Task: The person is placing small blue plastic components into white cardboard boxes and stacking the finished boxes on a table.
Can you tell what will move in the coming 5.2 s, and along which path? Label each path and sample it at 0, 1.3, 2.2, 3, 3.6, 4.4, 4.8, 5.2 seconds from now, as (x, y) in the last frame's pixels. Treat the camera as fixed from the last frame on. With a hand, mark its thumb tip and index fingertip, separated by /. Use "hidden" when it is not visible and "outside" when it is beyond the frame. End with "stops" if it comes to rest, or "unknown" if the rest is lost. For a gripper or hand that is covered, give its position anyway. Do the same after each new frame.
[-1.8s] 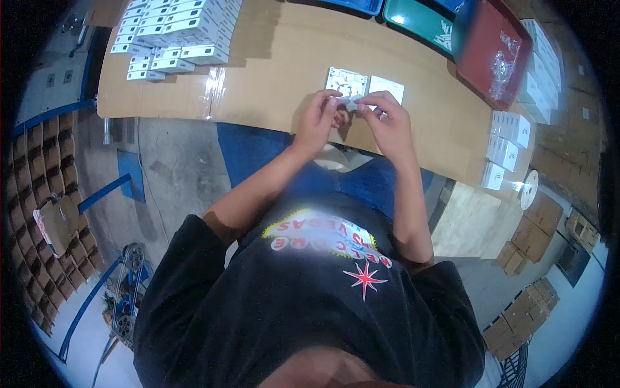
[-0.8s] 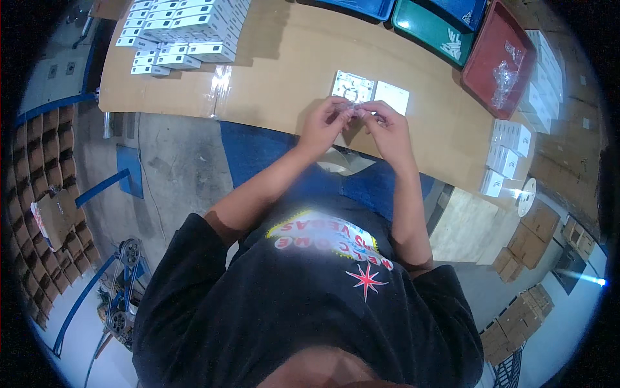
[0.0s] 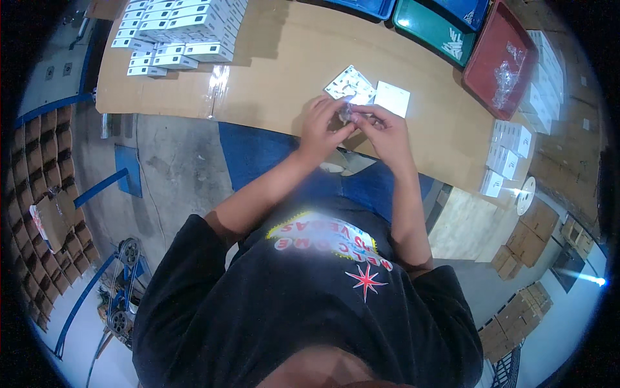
small clear bag of screws: (346, 113) (338, 113) (335, 109) (338, 115) (372, 103) (353, 99) (351, 94) (349, 92)
left hand: (354, 126)/(349, 99) (349, 119)/(344, 101) (347, 114)/(342, 96) (345, 119)/(343, 98) (333, 102)/(330, 83) (344, 109)/(344, 91) (341, 92)/(338, 86) (338, 90)/(337, 83)
right hand: (356, 118)/(352, 109) (358, 1)/outside (383, 82)/(382, 78) (349, 111)/(351, 106) (378, 107)/(375, 95) (360, 96)/(358, 90) (362, 94)/(359, 88) (362, 99)/(360, 94)

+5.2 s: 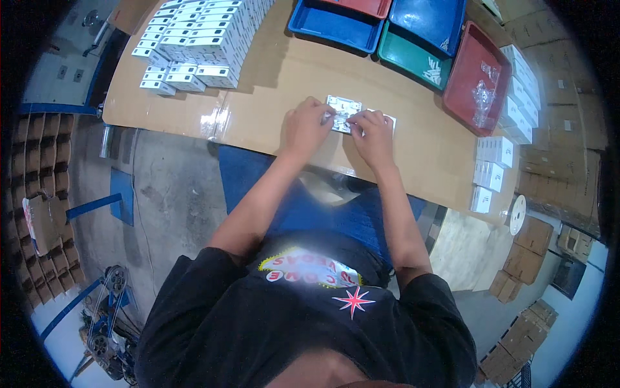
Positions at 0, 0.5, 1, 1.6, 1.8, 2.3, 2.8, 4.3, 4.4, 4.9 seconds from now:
white box lid with logo: (391, 123) (391, 123) (391, 123) (391, 123) (391, 123) (391, 123) (391, 123) (379, 127) stops
small clear bag of screws: (341, 119) (343, 118) (343, 118) (343, 118) (343, 118) (343, 118) (343, 118) (343, 118) (343, 118) (355, 123)
small blue plastic component: hidden hidden hidden outside (358, 42) (341, 104) (339, 104) (336, 100) (336, 100) (341, 104)
left hand: (331, 119)/(330, 113) (336, 136)/(323, 96) (341, 141)/(328, 100) (340, 143)/(329, 104) (338, 138)/(328, 100) (338, 137)/(330, 102) (338, 135)/(330, 103) (329, 120)/(323, 104) (327, 116)/(320, 109) (339, 114)/(336, 112)
right hand: (353, 128)/(351, 123) (363, 112)/(360, 108) outside outside (347, 42)/(352, 34) (342, 107)/(344, 100) (339, 107)/(341, 98) (385, 131)/(393, 134) (387, 127)/(393, 130) (370, 118)/(372, 115)

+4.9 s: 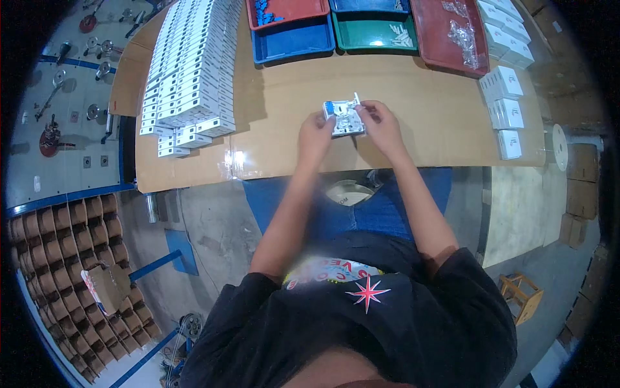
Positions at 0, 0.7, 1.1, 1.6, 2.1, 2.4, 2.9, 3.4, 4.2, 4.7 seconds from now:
white box base with fittings: (344, 118) (329, 129) (332, 135) (335, 133) (339, 133) (342, 134) (336, 134) (340, 134) (349, 119) (352, 122)
white box lid with logo: (360, 112) (340, 128) (340, 136) (341, 131) (341, 132) (343, 132) (340, 132) (341, 133) (346, 125) (349, 128)
left hand: (331, 118)/(329, 117) (318, 113)/(343, 107) (322, 115)/(347, 109) (327, 114)/(349, 115) (328, 114)/(351, 113) (341, 120)/(355, 118) (321, 114)/(350, 110) (322, 113)/(350, 110) (336, 117)/(343, 111) (341, 119)/(348, 113)
right hand: (357, 109)/(361, 105) (347, 151)/(342, 117) (348, 158)/(343, 114) (347, 152)/(345, 112) (346, 154)/(346, 113) (347, 155)/(347, 111) (348, 153)/(348, 110) (347, 155)/(347, 112) (356, 128)/(356, 120) (362, 117)/(360, 114)

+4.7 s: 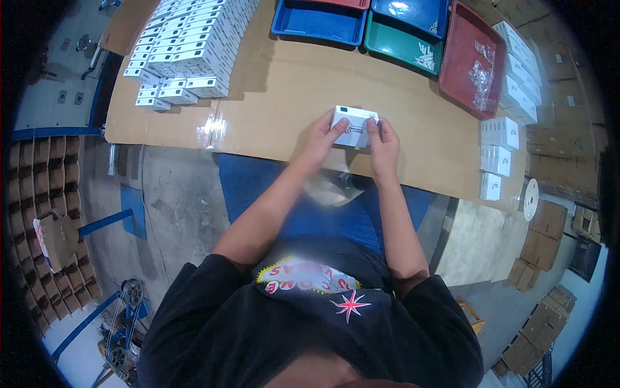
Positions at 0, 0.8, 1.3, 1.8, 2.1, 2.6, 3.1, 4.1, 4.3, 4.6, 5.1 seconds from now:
white box base with fittings: (355, 122) (363, 131) (361, 138) (358, 135) (341, 127) (260, 62) (133, 83) (141, 79) stops
white box lid with logo: (355, 129) (360, 142) (359, 149) (358, 139) (336, 128) (264, 57) (132, 80) (140, 76) stops
left hand: (347, 117)/(353, 112) (355, 138)/(354, 125) (346, 142)/(351, 129) (359, 152)/(355, 129) (348, 144)/(340, 115) (328, 151)/(324, 138) (366, 194)/(356, 190) stops
right hand: (367, 121)/(364, 118) (377, 137)/(377, 127) (375, 136)/(374, 129) (379, 122)/(370, 126) (375, 114)/(377, 110) (281, 68)/(284, 52) (141, 79)/(138, 69) (152, 78)/(146, 69) stops

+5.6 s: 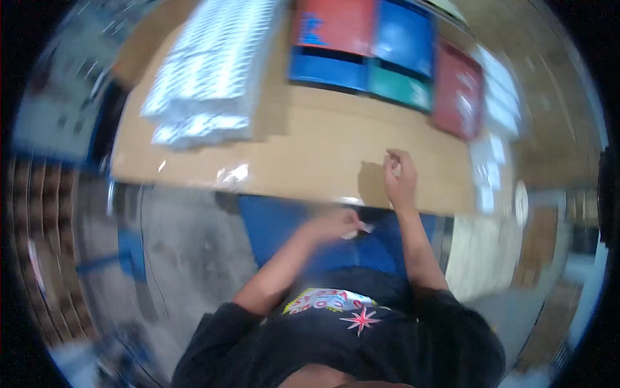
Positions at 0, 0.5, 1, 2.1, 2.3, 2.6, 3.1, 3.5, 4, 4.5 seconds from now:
white box base with fittings: hidden (488, 179) (482, 177) (372, 177) (358, 181) (355, 191) (355, 196) (351, 194) (358, 196) (363, 187)
white box lid with logo: (493, 176) (493, 176) (488, 175) (380, 175) (366, 182) (363, 192) (362, 194) (360, 193) (367, 195) (406, 178)
left hand: (361, 226)/(356, 228) (349, 224)/(339, 228) (346, 221)/(337, 226) (367, 169)/(367, 159) (354, 171)/(359, 167) (349, 174)/(362, 174) (347, 167)/(365, 176) (343, 166)/(362, 174) (352, 169)/(369, 178) (342, 163)/(371, 166)
right hand: (388, 159)/(389, 153) (475, 194)/(485, 193) (478, 178)/(493, 177) (374, 197)/(389, 174) (361, 204)/(375, 175) (354, 208)/(356, 177) (347, 212)/(352, 186) (345, 209)/(350, 185) (349, 213)/(354, 190) (399, 188)/(412, 157)

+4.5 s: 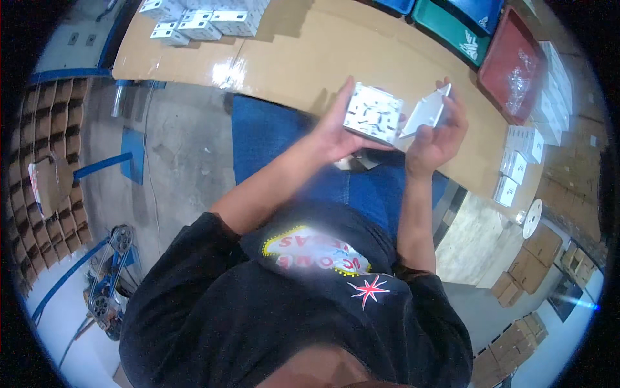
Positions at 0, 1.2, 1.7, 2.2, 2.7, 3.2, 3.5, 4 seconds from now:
white box base with fittings: (373, 113) (369, 79) (371, 78) (366, 78) (367, 77) (369, 77) stops
white box lid with logo: (426, 112) (416, 101) stops
small clear bag of screws: hidden hidden hidden hidden (507, 101) (499, 96) (434, 93) (389, 105)
left hand: (353, 79)/(390, 93) (366, 104)/(359, 57) (366, 103)/(359, 55) (347, 87)/(342, 53) (351, 86)/(341, 55) (353, 87)/(344, 56) (354, 81)/(342, 53) (377, 94)/(379, 95)
right hand: (415, 124)/(442, 96) (410, 121)/(430, 93) (411, 119)/(433, 93) (488, 100)/(492, 99) (495, 87)/(499, 95) (492, 95)/(498, 93) (436, 101)/(444, 88) (397, 112)/(409, 89)

